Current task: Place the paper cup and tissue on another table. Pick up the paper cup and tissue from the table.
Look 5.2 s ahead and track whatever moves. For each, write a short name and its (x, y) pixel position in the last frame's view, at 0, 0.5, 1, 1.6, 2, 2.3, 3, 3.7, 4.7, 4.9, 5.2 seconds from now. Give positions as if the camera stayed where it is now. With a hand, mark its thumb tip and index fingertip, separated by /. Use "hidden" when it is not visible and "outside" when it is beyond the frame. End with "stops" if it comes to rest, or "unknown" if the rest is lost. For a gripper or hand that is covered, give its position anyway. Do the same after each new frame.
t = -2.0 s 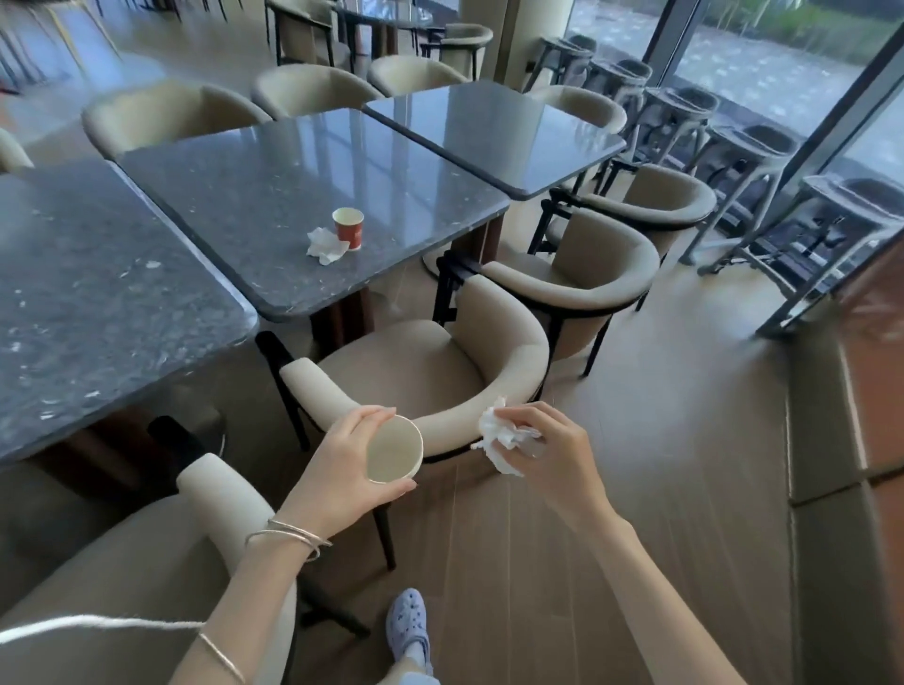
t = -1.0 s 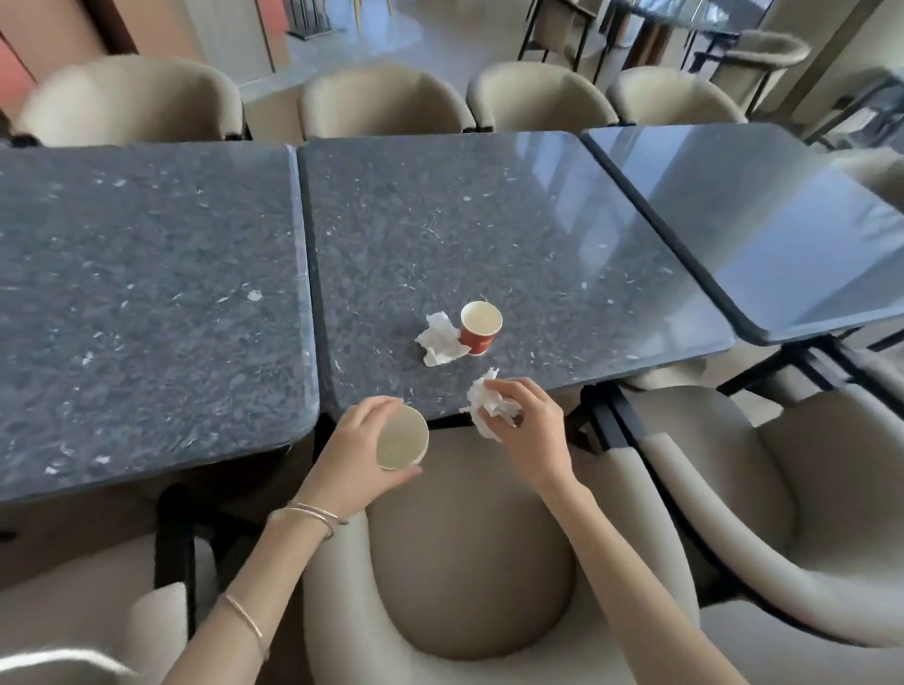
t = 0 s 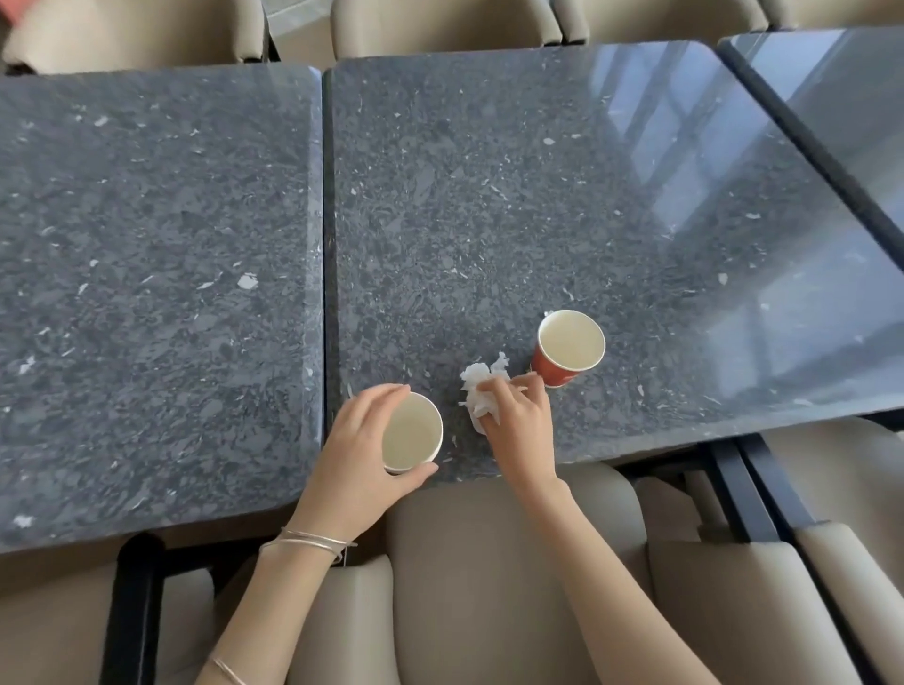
paper cup with white interior: (411, 432) (463, 403) (623, 311) (532, 354) (524, 392) (522, 482) outside hidden hidden hidden hidden
crumpled white tissue: (484, 404) (555, 436) (679, 380) (581, 329) (568, 359) (607, 456) hidden hidden hidden hidden hidden
red paper cup: (568, 347) (568, 347) (568, 347) (532, 367) hidden hidden hidden hidden hidden hidden hidden
crumpled white tissue: (483, 377) (544, 411) (663, 353) (568, 305) (556, 339) (589, 423) hidden hidden hidden hidden hidden
left hand: (432, 466)/(410, 388) (493, 444)/(470, 350) (645, 359)/(631, 258) (552, 388)/(535, 316) (542, 426)/(529, 351) (543, 524)/(528, 430) unknown
right hand: (491, 417)/(488, 397) (554, 455)/(551, 428) (670, 398)/(673, 368) (582, 336)/(572, 317) (563, 373)/(565, 351) (597, 470)/(602, 442) unknown

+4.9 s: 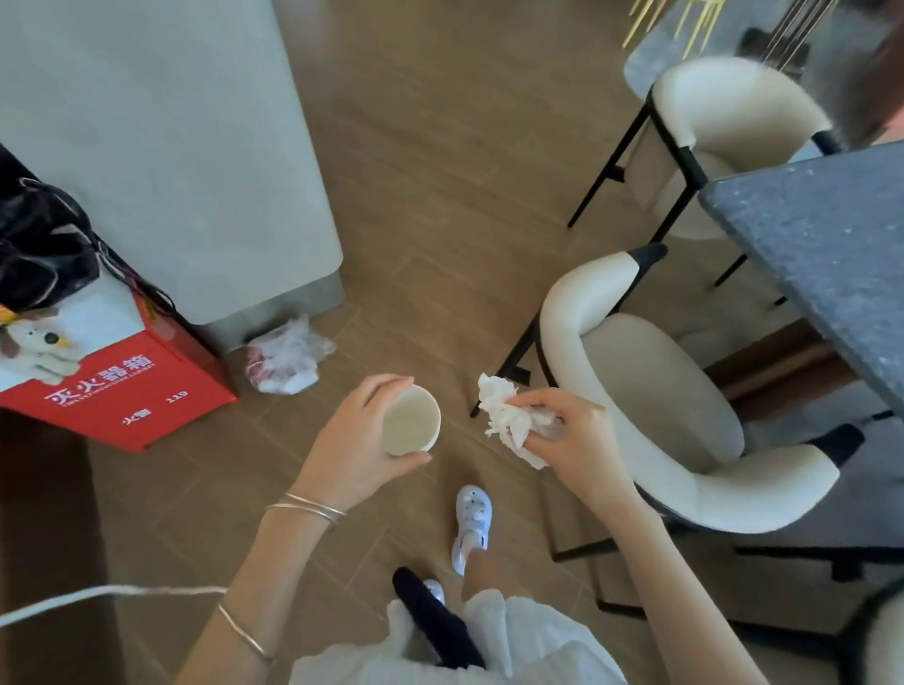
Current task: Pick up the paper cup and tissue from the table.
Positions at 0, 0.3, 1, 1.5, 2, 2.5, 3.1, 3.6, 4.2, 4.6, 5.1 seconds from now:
paper cup with white interior: (410, 421) (429, 301) (452, 165) (403, 51) (403, 11) outside outside outside outside outside outside
crumpled white tissue: (521, 424) (521, 300) (513, 166) (459, 48) (451, 6) outside outside outside outside outside outside
crumpled white tissue: (497, 394) (502, 277) (498, 151) (447, 33) outside outside outside outside outside outside outside
left hand: (431, 456)/(414, 378) (447, 331)/(430, 269) (465, 185)/(454, 143) (414, 67)/(407, 31) (414, 23)/outside outside outside outside outside outside outside
right hand: (510, 431)/(508, 407) (513, 309)/(513, 289) (506, 173)/(506, 158) (453, 55)/(452, 38) (447, 14)/outside outside outside outside outside outside outside

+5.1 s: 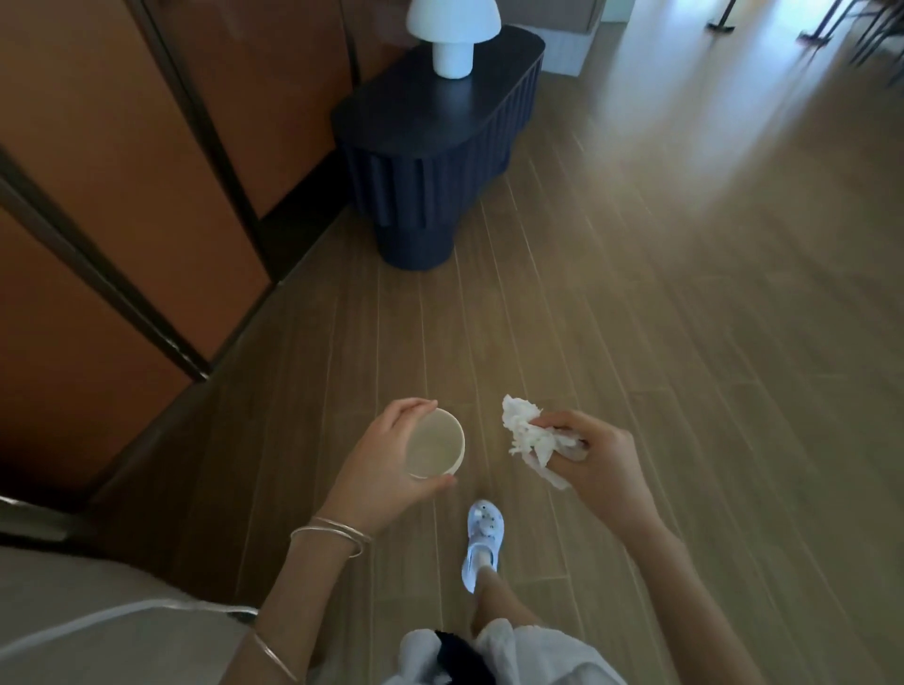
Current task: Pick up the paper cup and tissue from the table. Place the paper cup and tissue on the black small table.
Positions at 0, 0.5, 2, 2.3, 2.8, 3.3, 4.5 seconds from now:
paper cup with white interior: (435, 443) (436, 230) (371, 55) (372, 56) (371, 82) (378, 97) (379, 41)
crumpled white tissue: (542, 442) (507, 218) (411, 50) (407, 54) (399, 76) (402, 109) (392, 45)
crumpled white tissue: (518, 414) (488, 199) (401, 40) (397, 45) (392, 69) (396, 102) (394, 39)
left hand: (461, 477)/(440, 399) (457, 248)/(434, 203) (382, 63)/(371, 43) (382, 63)/(373, 46) (377, 88)/(372, 73) (384, 104)/(378, 88) (391, 49)/(396, 37)
right hand: (528, 458)/(532, 429) (498, 230)/(498, 212) (407, 57)/(407, 49) (402, 58)/(402, 54) (399, 82)/(396, 72) (401, 112)/(400, 106) (414, 56)/(422, 41)

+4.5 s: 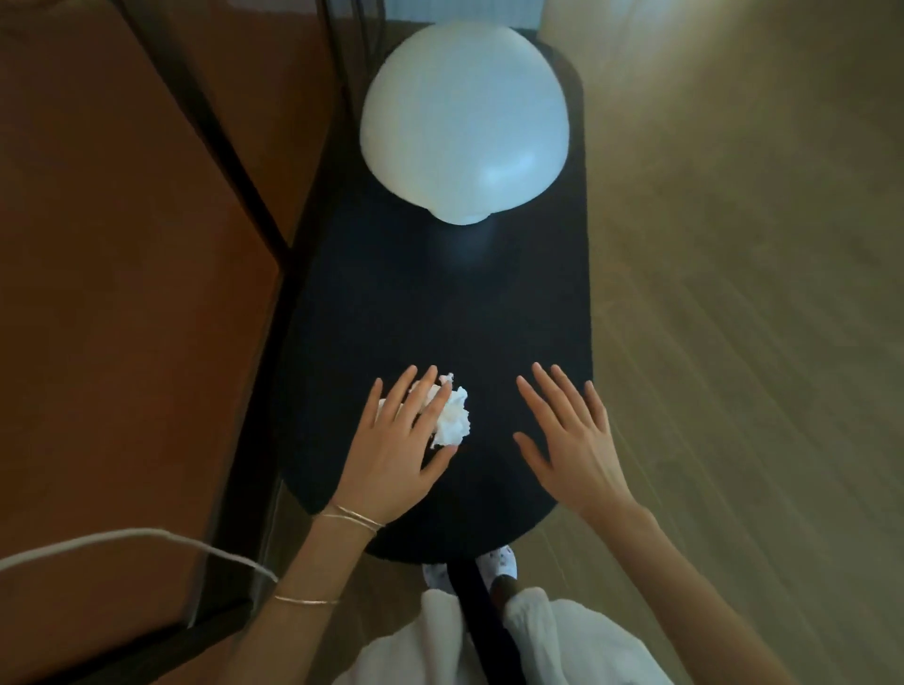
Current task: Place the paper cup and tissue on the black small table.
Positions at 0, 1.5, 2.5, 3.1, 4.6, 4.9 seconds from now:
left hand: (453, 443)/(446, 382) outside unknown

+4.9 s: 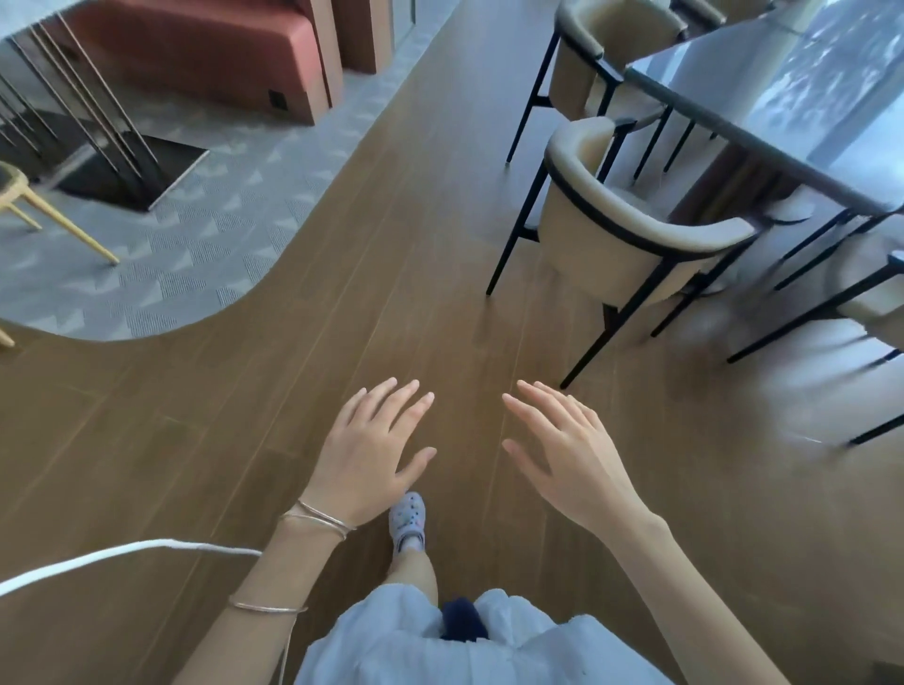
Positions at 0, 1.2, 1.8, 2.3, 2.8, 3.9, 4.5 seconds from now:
left hand: (431, 447)/(425, 400) (455, 82)/(452, 62) (429, 1)/outside outside outside outside outside
right hand: (509, 443)/(511, 400) (501, 72)/(501, 55) (463, 1)/outside outside outside outside outside

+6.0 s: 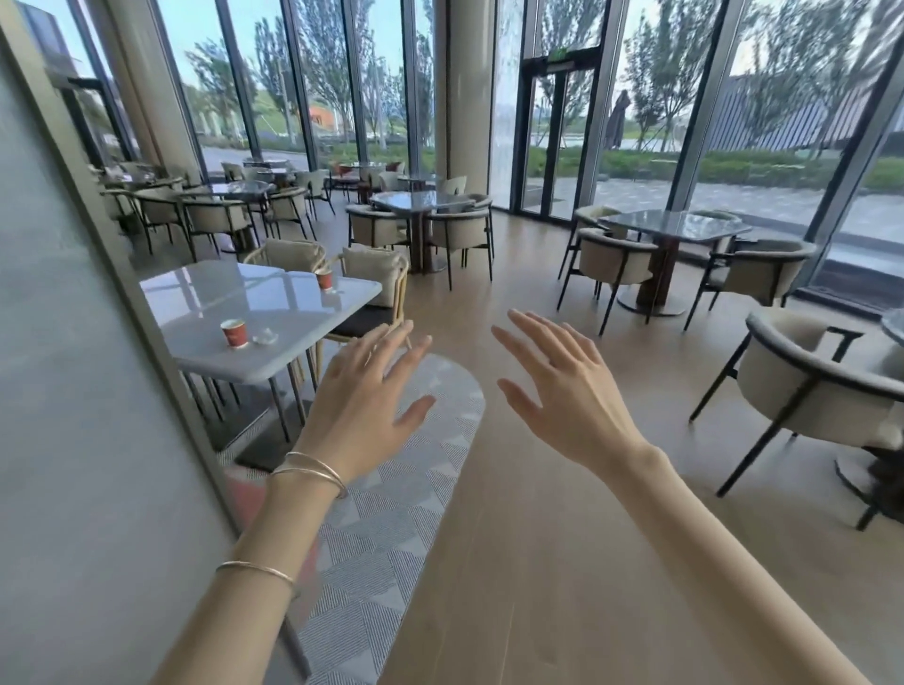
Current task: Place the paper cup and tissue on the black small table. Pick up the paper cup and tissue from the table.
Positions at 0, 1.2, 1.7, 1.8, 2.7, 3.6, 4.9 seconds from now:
red paper cup: (234, 333) (234, 333) (234, 333) (234, 333) (234, 333) (236, 332) (308, 255)
flattened white tissue: (264, 338) (264, 338) (264, 338) (264, 338) (264, 338) (263, 339) (334, 251)
left hand: (429, 395)/(422, 338) (307, 257)/(296, 244) (258, 258)/(246, 245) (248, 251)/(236, 243) (233, 277)/(222, 271) (241, 325)/(231, 317) (311, 254)/(310, 242)
right hand: (501, 379)/(499, 325) (345, 251)/(335, 236) (290, 248)/(278, 236) (279, 244)/(268, 232) (262, 266)/(253, 258) (259, 338)/(251, 336) (331, 247)/(330, 244)

